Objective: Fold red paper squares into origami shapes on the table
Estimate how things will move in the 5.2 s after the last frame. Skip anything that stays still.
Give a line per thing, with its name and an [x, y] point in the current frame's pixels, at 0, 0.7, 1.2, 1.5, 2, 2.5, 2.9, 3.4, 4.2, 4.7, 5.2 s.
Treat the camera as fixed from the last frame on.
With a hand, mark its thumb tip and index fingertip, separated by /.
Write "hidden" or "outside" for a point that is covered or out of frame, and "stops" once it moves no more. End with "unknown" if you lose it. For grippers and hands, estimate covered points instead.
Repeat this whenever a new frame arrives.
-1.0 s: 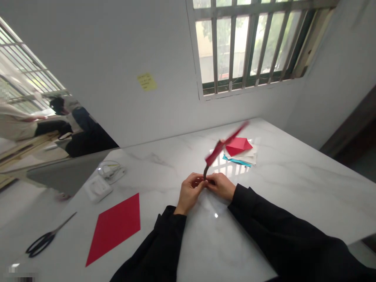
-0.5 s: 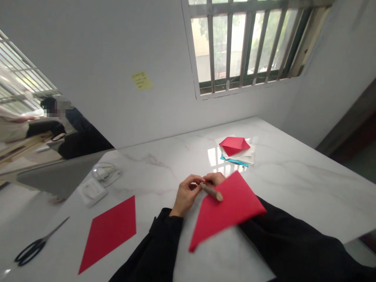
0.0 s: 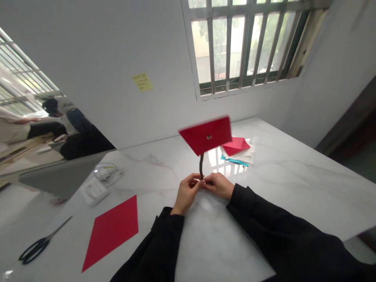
brown wooden stick: [201, 162] [182, 190] [184, 203] [176, 236] [200, 238] [203, 240] [200, 242] [198, 241] [186, 240] [193, 239] [189, 240]
creased red origami paper: [207, 136] [151, 157] [153, 166] [182, 177] [197, 182] [197, 183] [197, 183] [200, 183] [203, 180] stops
small metal pin: [209, 137] [152, 156] [154, 165] [184, 176] [199, 180] [200, 181] [200, 181] [203, 180] hidden hidden hidden
left hand: [205, 181]/[204, 177] [158, 167]/[158, 168] [152, 169]/[152, 170] [181, 172]/[182, 174] [199, 180]/[201, 178] [199, 180]/[201, 180] [198, 180]/[201, 180] [203, 184]/[204, 178] [201, 181]/[204, 177] [201, 181]/[204, 177] [200, 178]/[204, 178]
right hand: [201, 186]/[201, 189] [204, 210]/[204, 217] [206, 212]/[206, 217] [203, 179]/[204, 181] [200, 183]/[199, 180] [200, 183]/[199, 181] [201, 183]/[199, 181] [206, 183]/[204, 182] [207, 180]/[206, 179] stops

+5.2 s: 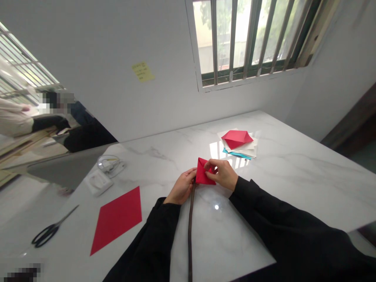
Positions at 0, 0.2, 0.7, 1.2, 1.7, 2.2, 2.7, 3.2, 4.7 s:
creased red origami paper: [204, 172] [204, 172] [204, 172] [203, 170] [203, 170] [203, 170] [203, 170] [202, 171] [191, 164]
small metal pin: hidden hidden hidden [206, 170] hidden hidden hidden hidden [208, 159]
left hand: [201, 170]/[205, 170] [200, 168]/[204, 174] [203, 171]/[202, 173] [202, 172]/[200, 172] [202, 173]/[202, 170] [202, 171]/[204, 168] [203, 171]/[204, 169] [204, 172]/[204, 168] [190, 167]/[187, 165]
right hand: [208, 172]/[206, 171] [208, 173]/[205, 171] [208, 173]/[205, 172] [209, 171]/[205, 170] [209, 171]/[205, 170] [208, 171]/[205, 170] [209, 172]/[205, 171] [209, 172]/[205, 171] [210, 161]/[207, 162]

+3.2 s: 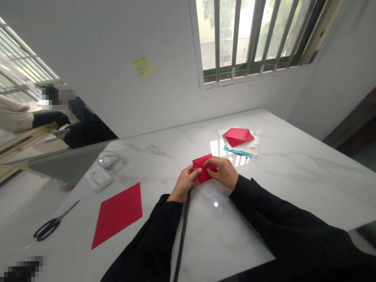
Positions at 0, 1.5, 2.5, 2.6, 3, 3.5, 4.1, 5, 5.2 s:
creased red origami paper: [203, 168] [192, 161] [196, 158] [197, 158] [196, 159] [198, 160] [196, 159] [205, 161] [206, 158]
left hand: [204, 169]/[204, 165] [190, 164]/[187, 162] [194, 165]/[179, 151] [192, 165]/[183, 151] [188, 164]/[186, 151] [190, 159]/[191, 159] [183, 159]/[177, 149] [200, 173]/[201, 160] [197, 170]/[197, 156]
right hand: [210, 170]/[205, 169] [210, 158]/[207, 159] [209, 161]/[211, 159] [211, 160]/[210, 159] [205, 163]/[209, 156] [206, 167]/[209, 147] [214, 163]/[204, 156] [214, 156]/[208, 148] [216, 150]/[211, 145]

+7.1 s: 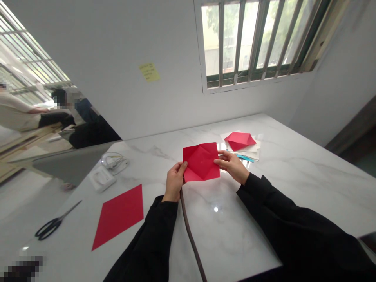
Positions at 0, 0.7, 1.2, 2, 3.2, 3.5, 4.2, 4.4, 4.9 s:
creased red origami paper: [201, 161] [200, 162] [201, 162] [202, 161] [202, 161] [203, 162] [204, 170] [206, 166] [209, 161]
right hand: [214, 161]/[215, 155] [214, 160]/[216, 158] [215, 158]/[216, 157] [216, 155]/[218, 156] [217, 155]/[218, 156] [217, 155]/[219, 156] [213, 158]/[213, 163] [216, 156]/[214, 158] [219, 152]/[217, 152]

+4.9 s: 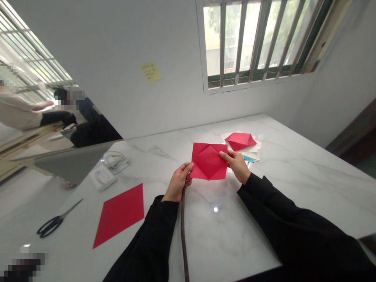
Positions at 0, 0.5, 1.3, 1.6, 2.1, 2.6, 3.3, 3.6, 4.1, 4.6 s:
creased red origami paper: [209, 161] [210, 160] [209, 160] [208, 160] [208, 157] [206, 157] [210, 164] [208, 166] [209, 173] [209, 170]
left hand: [196, 164]/[193, 167] [196, 165]/[193, 167] [196, 166]/[192, 166] [194, 165]/[190, 165] [191, 165]/[188, 165] [189, 162]/[191, 159] [204, 169]/[204, 167] [206, 169]/[203, 172] [207, 168]/[209, 170] [199, 163]/[212, 170]
right hand: [220, 152]/[217, 152] [220, 152]/[218, 152] [221, 152]/[218, 154] [219, 152]/[218, 157] [219, 153]/[219, 156] [214, 161]/[217, 163] [211, 166]/[213, 165] [213, 167]/[210, 156] [209, 168]/[210, 156] [212, 169]/[214, 150]

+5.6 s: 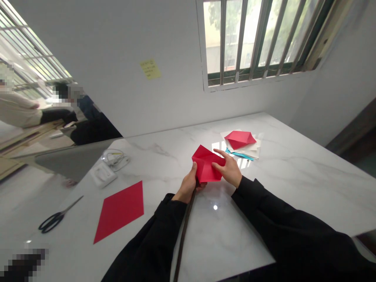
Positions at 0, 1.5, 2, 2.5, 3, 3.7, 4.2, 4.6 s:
brown wooden stick: [184, 230] [201, 212] stops
creased red origami paper: [207, 164] [236, 141] [237, 138] stops
flat red paper square: [121, 209] [121, 209] [121, 209] [118, 207] [119, 206] [127, 239] [127, 231] [112, 208]
left hand: [195, 161]/[204, 177] [194, 167]/[189, 157] [152, 196]/[148, 180] [134, 205]/[132, 191] [133, 204]/[133, 190] [133, 273]/[141, 230] [120, 256]/[137, 228] [102, 217]/[106, 213]
right hand: [213, 163]/[213, 150] [243, 149]/[243, 149] [238, 145]/[236, 147] [236, 147]/[234, 149] [235, 148]/[233, 149] [233, 149]/[231, 150] [233, 149]/[231, 150] [231, 150]/[228, 152]

